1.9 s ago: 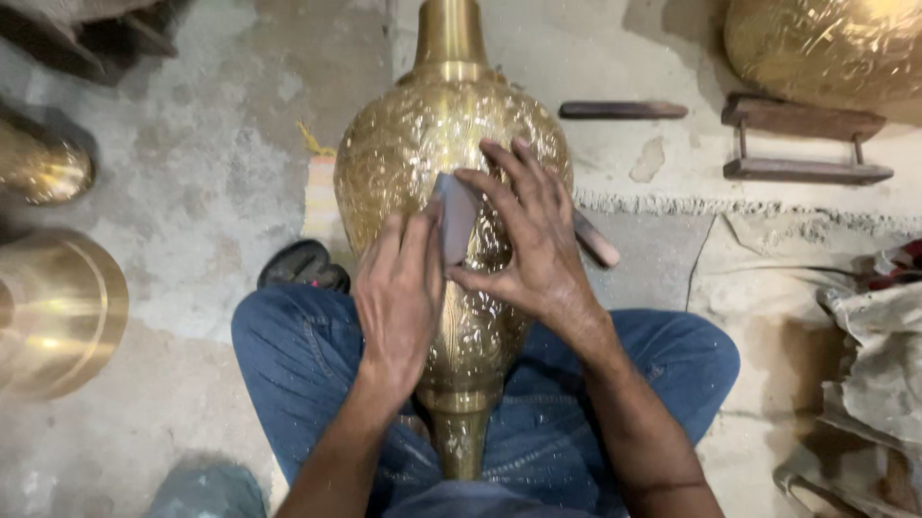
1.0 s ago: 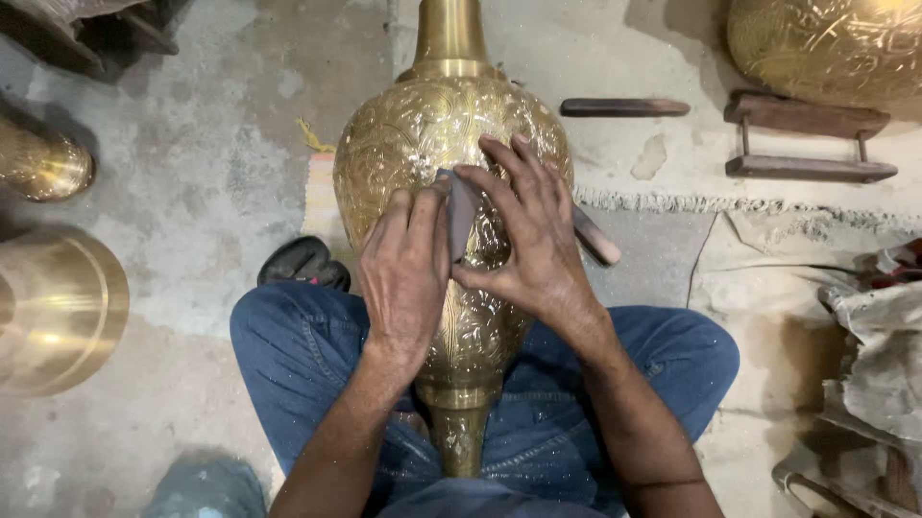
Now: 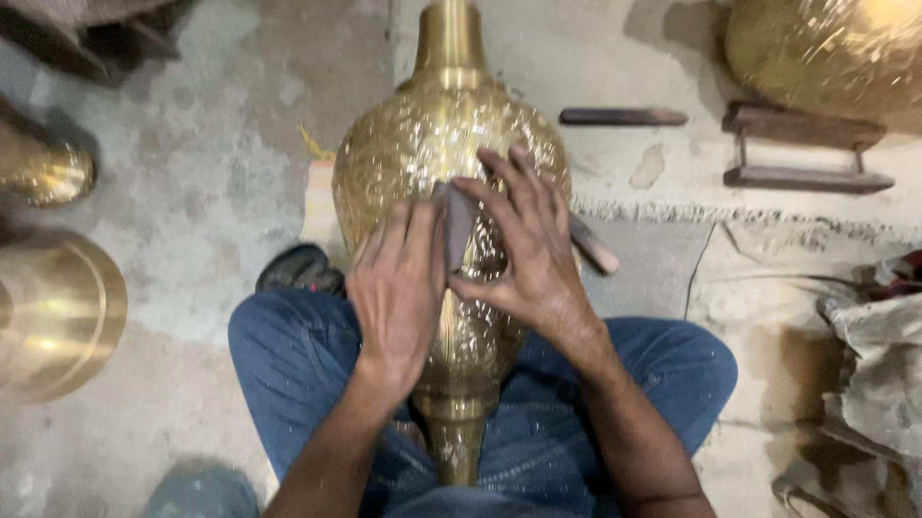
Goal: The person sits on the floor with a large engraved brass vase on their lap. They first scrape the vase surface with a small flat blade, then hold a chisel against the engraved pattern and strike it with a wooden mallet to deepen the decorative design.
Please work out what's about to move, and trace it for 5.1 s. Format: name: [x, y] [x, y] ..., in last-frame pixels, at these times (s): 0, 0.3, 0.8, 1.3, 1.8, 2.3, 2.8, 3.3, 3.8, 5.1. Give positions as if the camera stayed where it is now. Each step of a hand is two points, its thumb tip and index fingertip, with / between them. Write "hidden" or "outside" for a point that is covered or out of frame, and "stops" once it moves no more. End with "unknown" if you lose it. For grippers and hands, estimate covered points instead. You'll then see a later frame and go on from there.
small flat grey block: [457, 227] [460, 224] [415, 226] hidden hidden hidden hidden hidden hidden hidden
small dark metal chisel: hidden hidden hidden hidden [302, 208] [398, 167] [432, 165] [504, 133] [524, 128] [536, 153]
wooden stick mallet: [591, 243] [591, 243] [591, 243] [590, 247] [599, 249] [613, 162] [615, 173] [578, 181] [585, 154] [596, 167]
left hand: [432, 240]/[428, 219] [445, 202]/[434, 186] [423, 255]/[370, 229] [352, 230]/[329, 229] [310, 167]/[303, 150] [413, 176]/[412, 159] [438, 165]/[428, 139] [510, 147]/[506, 116] [525, 144]/[527, 114] [529, 172]/[534, 141]
right hand: [446, 289]/[463, 182] [447, 282]/[465, 178] [424, 283]/[467, 188] [559, 210]/[585, 176] [555, 220]/[575, 180] [595, 151]/[621, 140] [577, 187]/[620, 147] [580, 226]/[606, 174] [597, 193]/[627, 154] [638, 174]/[648, 164]

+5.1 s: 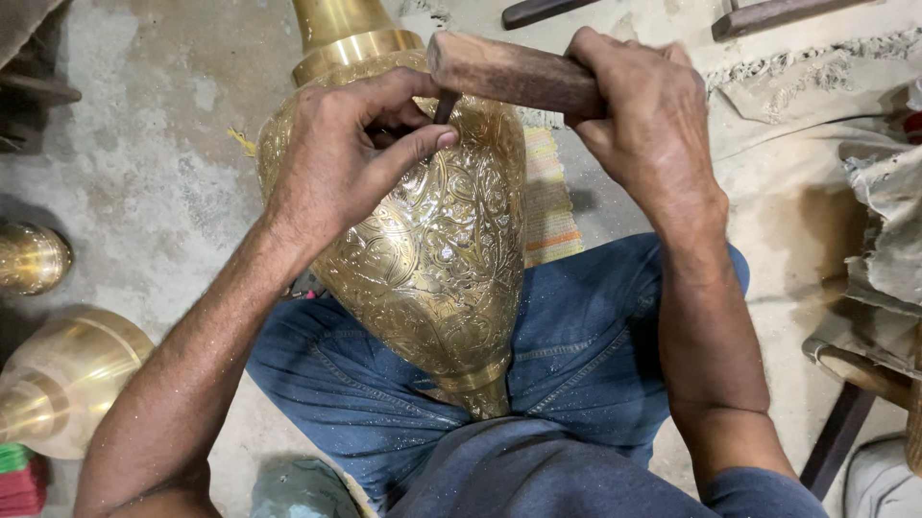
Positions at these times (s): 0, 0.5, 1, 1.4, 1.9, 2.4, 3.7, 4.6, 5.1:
small dark metal chisel: [444, 112] [445, 106] [447, 105] [448, 106] [453, 104] [457, 103] [462, 107] stops
wooden stick mallet: [536, 79] [600, 39] [584, 57] [531, 89] [543, 91] [584, 84] [543, 122] [557, 132] [547, 134]
left hand: [442, 139]/[437, 98] [444, 137]/[438, 89] [449, 137]/[448, 86] [450, 135]/[446, 85] [452, 138]/[451, 87] [452, 135]/[454, 83] [459, 142]/[466, 85] [459, 142]/[469, 90] [458, 143]/[474, 92]
right hand: [579, 85]/[585, 73] [577, 68]/[598, 36] [568, 102]/[582, 55] [560, 107]/[569, 89] [563, 121]/[577, 99] [569, 119]/[582, 109] [560, 142]/[574, 134] [565, 149]/[571, 145] [561, 154]/[571, 146]

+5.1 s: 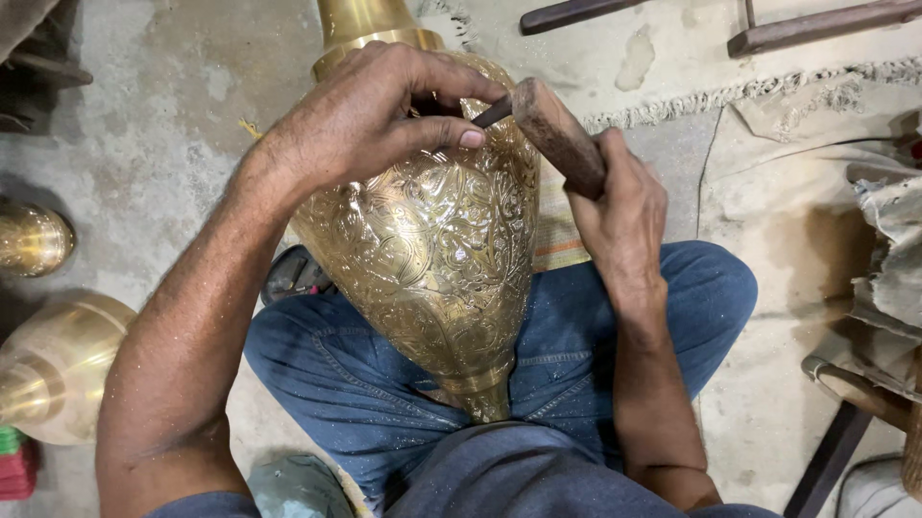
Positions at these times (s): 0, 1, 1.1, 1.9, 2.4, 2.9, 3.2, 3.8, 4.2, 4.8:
small dark metal chisel: [488, 117] [490, 120] [488, 119] [419, 81] stops
wooden stick mallet: [565, 141] [581, 141] [662, 111] outside outside outside [499, 36] outside outside [504, 28]
left hand: [481, 146]/[499, 97] [477, 149]/[504, 103] [478, 145]/[499, 101] [421, 104]/[410, 62] [429, 117]/[418, 73] [427, 118]/[416, 85] [431, 109]/[420, 77] [426, 111]/[416, 75] stops
right hand: [577, 162]/[588, 154] [591, 168]/[603, 152] [589, 164]/[614, 143] outside [522, 25]/outside [515, 43]/[526, 12] [531, 42]/[537, 22] [525, 49]/[527, 7] [519, 56]/[530, 19] [522, 60]/[520, 21]

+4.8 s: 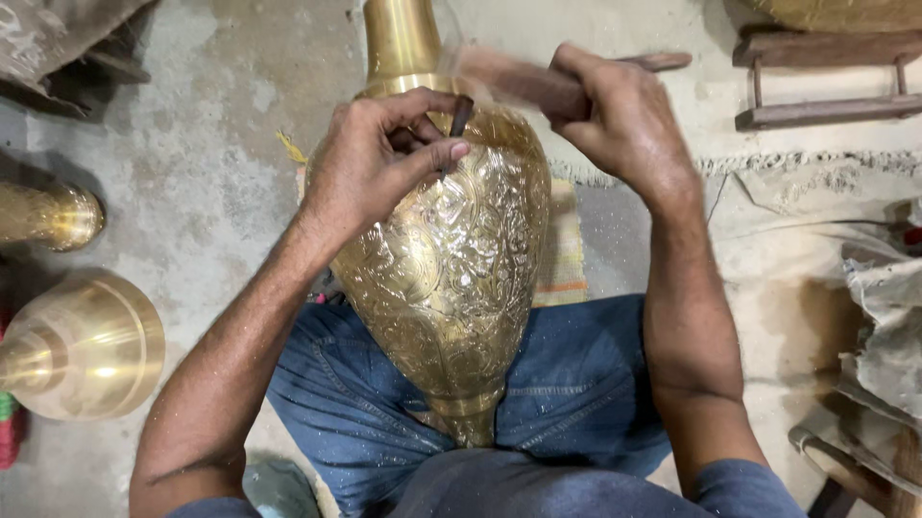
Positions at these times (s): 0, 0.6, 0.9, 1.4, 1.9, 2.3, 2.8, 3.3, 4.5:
small dark metal chisel: [460, 124] [457, 123] [459, 124] [457, 128] [451, 128] [449, 130] [451, 132] [449, 133] [404, 98]
wooden stick mallet: [536, 85] [580, 45] [555, 65] [524, 96] [559, 45] [552, 63] [522, 97] [520, 95] [525, 50]
left hand: [456, 150]/[452, 116] [456, 151]/[454, 113] [454, 151]/[450, 115] [456, 158]/[449, 120] [448, 153]/[443, 115] [450, 151]/[446, 113] [446, 157]/[441, 120] [446, 158]/[437, 128] [409, 110]/[398, 72]
right hand: [549, 114]/[551, 81] [544, 94]/[554, 59] [545, 108]/[552, 82] [556, 121]/[557, 95] [551, 98]/[561, 65] [556, 115]/[560, 93] [544, 121]/[553, 87] [548, 111]/[554, 96] [550, 90]/[563, 66]

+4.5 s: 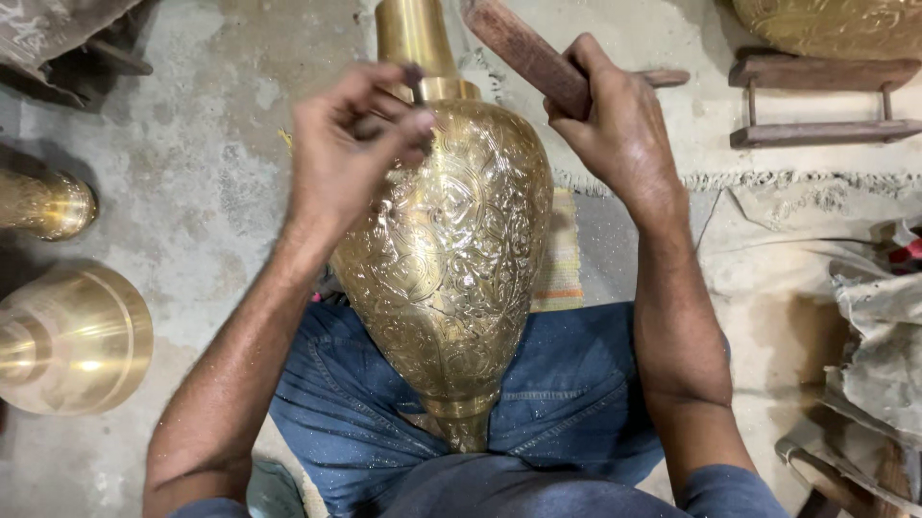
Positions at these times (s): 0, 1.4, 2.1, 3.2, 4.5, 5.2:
small dark metal chisel: [418, 98] [457, 123] [456, 125] [454, 124] [455, 128] [451, 154]
wooden stick mallet: [534, 59] [545, 80] [545, 79] [524, 105] [531, 87] [549, 101]
left hand: [423, 110]/[414, 73] [452, 147]/[451, 110] [454, 151]/[451, 116] [449, 147]/[448, 109] [452, 152]/[452, 112] [447, 175]/[444, 132]
right hand: [558, 99]/[572, 75] [556, 119]/[563, 100] [555, 124]/[564, 99] [548, 135]/[555, 108] [540, 128]/[548, 96] [557, 108]/[558, 86]

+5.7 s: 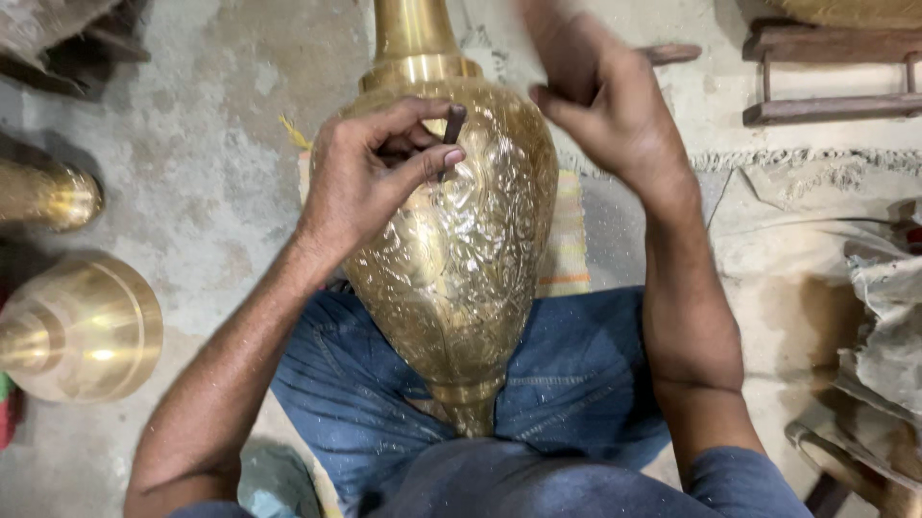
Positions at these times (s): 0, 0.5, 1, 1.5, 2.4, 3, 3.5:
wooden stick mallet: [562, 50] [536, 79] [568, 49] [549, 64] [513, 102] [554, 60] [510, 106]
left hand: [449, 156]/[447, 114] [449, 160]/[440, 133] [447, 155]/[440, 113] [446, 153]/[437, 126] [450, 161]/[447, 123] [449, 165]/[447, 135] [456, 167]/[459, 122]
right hand: [541, 100]/[559, 74] [545, 104]/[552, 68] [538, 93]/[561, 67] [562, 95]/[578, 73] [537, 99]/[549, 89] [532, 102]/[546, 79] [539, 118]/[539, 87]

